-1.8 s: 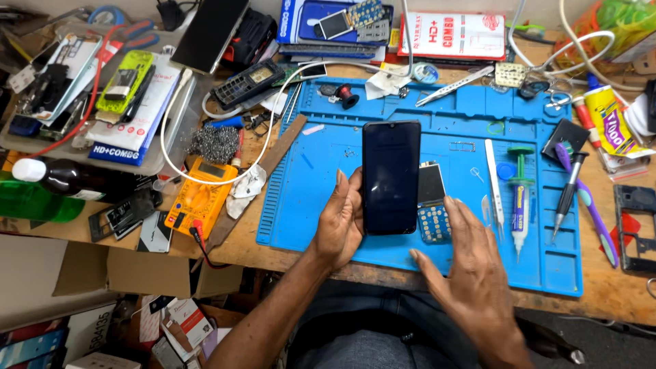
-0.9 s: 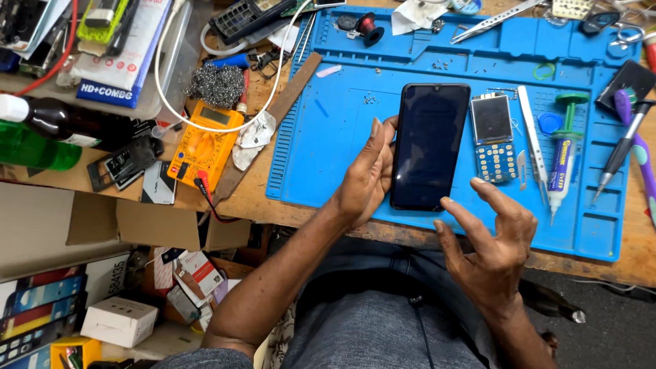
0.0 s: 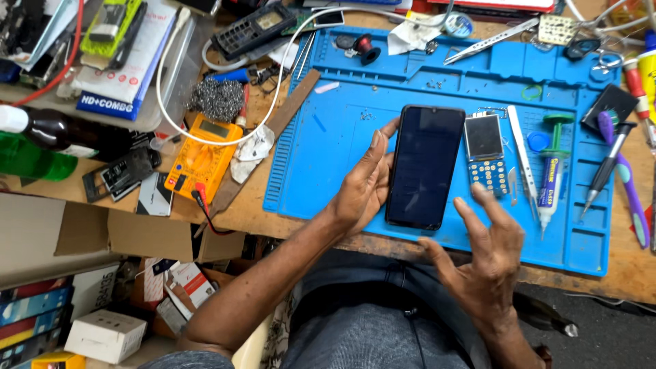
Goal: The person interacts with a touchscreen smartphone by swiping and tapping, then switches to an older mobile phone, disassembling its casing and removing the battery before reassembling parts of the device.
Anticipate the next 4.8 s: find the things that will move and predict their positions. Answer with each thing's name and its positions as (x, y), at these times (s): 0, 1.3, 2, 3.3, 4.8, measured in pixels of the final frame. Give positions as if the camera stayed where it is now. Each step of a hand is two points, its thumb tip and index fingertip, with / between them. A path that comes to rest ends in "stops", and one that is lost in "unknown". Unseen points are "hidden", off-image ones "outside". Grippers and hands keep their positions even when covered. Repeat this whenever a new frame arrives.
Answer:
left hand: (376, 135)/(404, 116) (400, 114)/(422, 106) stops
right hand: (422, 242)/(459, 203) (414, 247)/(432, 219) (426, 245)/(455, 215) (419, 250)/(440, 218) (418, 252)/(457, 207)

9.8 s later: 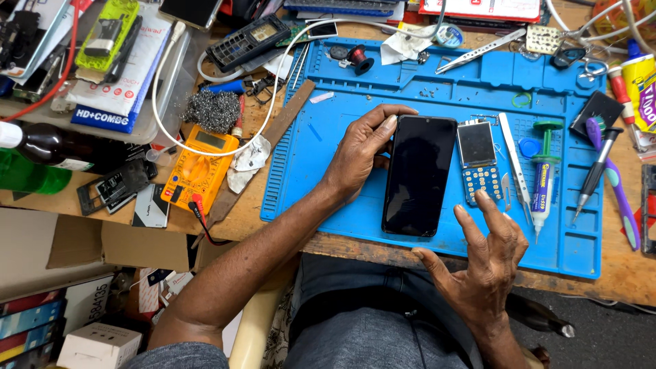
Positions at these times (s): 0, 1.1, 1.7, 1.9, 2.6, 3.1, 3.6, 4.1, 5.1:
right hand: (415, 251)/(456, 210) (406, 252)/(439, 195) (415, 258)/(433, 229) (421, 258)/(447, 223) (412, 261)/(447, 213) (416, 254)/(459, 207) (419, 256)/(432, 232) (422, 254)/(445, 221) (423, 251)/(461, 208)

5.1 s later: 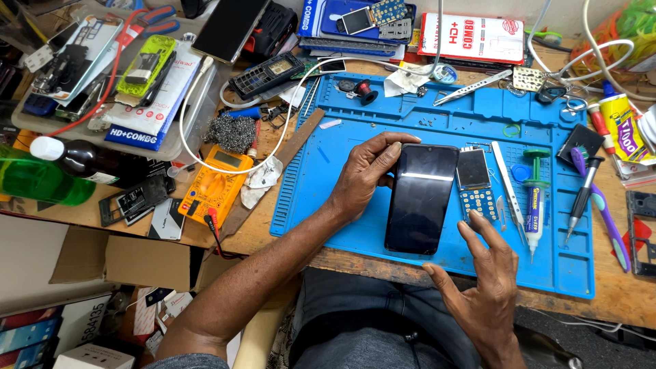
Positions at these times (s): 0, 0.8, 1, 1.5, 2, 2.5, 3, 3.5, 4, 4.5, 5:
black touchscreen smartphone: (421, 199) (426, 196) (425, 190) (443, 169) (445, 158) (444, 157) (446, 157) stops
left hand: (398, 148)/(418, 145) (403, 147)/(421, 142) (393, 137)/(428, 145) (416, 125)/(474, 135) (417, 115)/(475, 120) (419, 114)/(475, 120) (420, 111)/(473, 119) (419, 111)/(472, 120) (420, 110)/(472, 123) (420, 109)/(478, 115) (420, 107)/(475, 115)
right hand: (425, 270)/(459, 229) (433, 258)/(458, 214) (436, 250)/(462, 206) (459, 237)/(500, 192) (477, 212)/(517, 163) (488, 185)/(491, 117) (467, 204)/(467, 143) (429, 241)/(436, 194) (444, 180)/(476, 119) (449, 199)/(473, 153) (439, 216)/(454, 181)

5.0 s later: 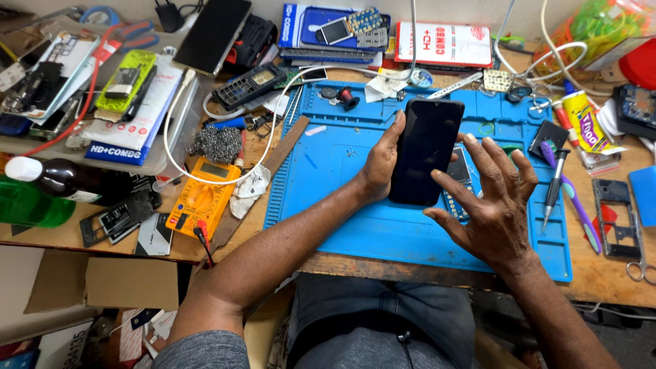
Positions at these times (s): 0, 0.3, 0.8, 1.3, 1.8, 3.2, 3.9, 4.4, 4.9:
black touchscreen smartphone: (425, 153) (426, 150) (428, 149) (425, 147) (425, 147) (424, 152) (421, 159) (428, 164) (511, 184)
left hand: (398, 111)/(449, 117) (400, 111)/(449, 112) (400, 112)/(450, 111) (400, 109)/(446, 109) (400, 110)/(446, 109) (399, 111)/(445, 109) (388, 115)/(442, 112) (388, 117)/(434, 94) (469, 139)/(477, 94)
right hand: (423, 212)/(434, 179) (419, 232)/(425, 198) (408, 239)/(412, 201) (439, 235)/(448, 195) (424, 244)/(430, 205) (427, 231)/(440, 186) (431, 223)/(447, 182) (448, 225)/(451, 198) (551, 265)/(532, 256)

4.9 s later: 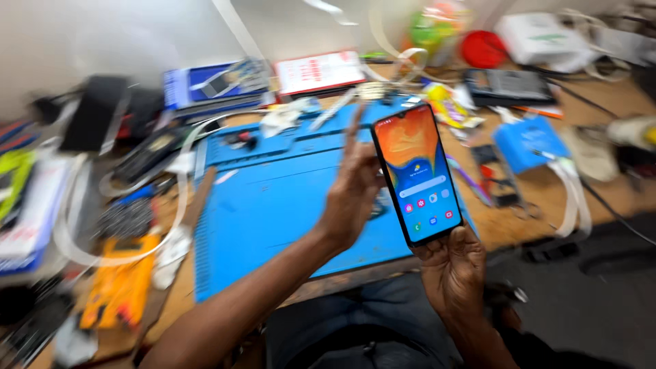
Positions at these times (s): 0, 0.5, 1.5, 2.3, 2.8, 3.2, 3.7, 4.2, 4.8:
black touchscreen smartphone: (417, 173) outside hidden hidden hidden hidden hidden hidden hidden
black keypad phone casing: (154, 154) (154, 154) (154, 154) (154, 154) (154, 154) (154, 154) (169, 132) (259, 213) (267, 216)
blue phone circuit board with screen and keypad: (380, 180) (380, 180) (380, 180) (351, 198) stops
left hand: (357, 146)/(360, 106) (319, 184)/(310, 151) (290, 251)/(284, 219) (281, 247)/(274, 215) (111, 167)/(84, 133) (116, 157)/(99, 132) (169, 149)/(152, 130) (267, 234)/(255, 187) (279, 228)/(284, 194)
right hand: (466, 233)/(451, 230) outside (422, 215)/(428, 195) (355, 222)/(365, 180) (350, 228)/(361, 187) (356, 223)/(366, 185) stops

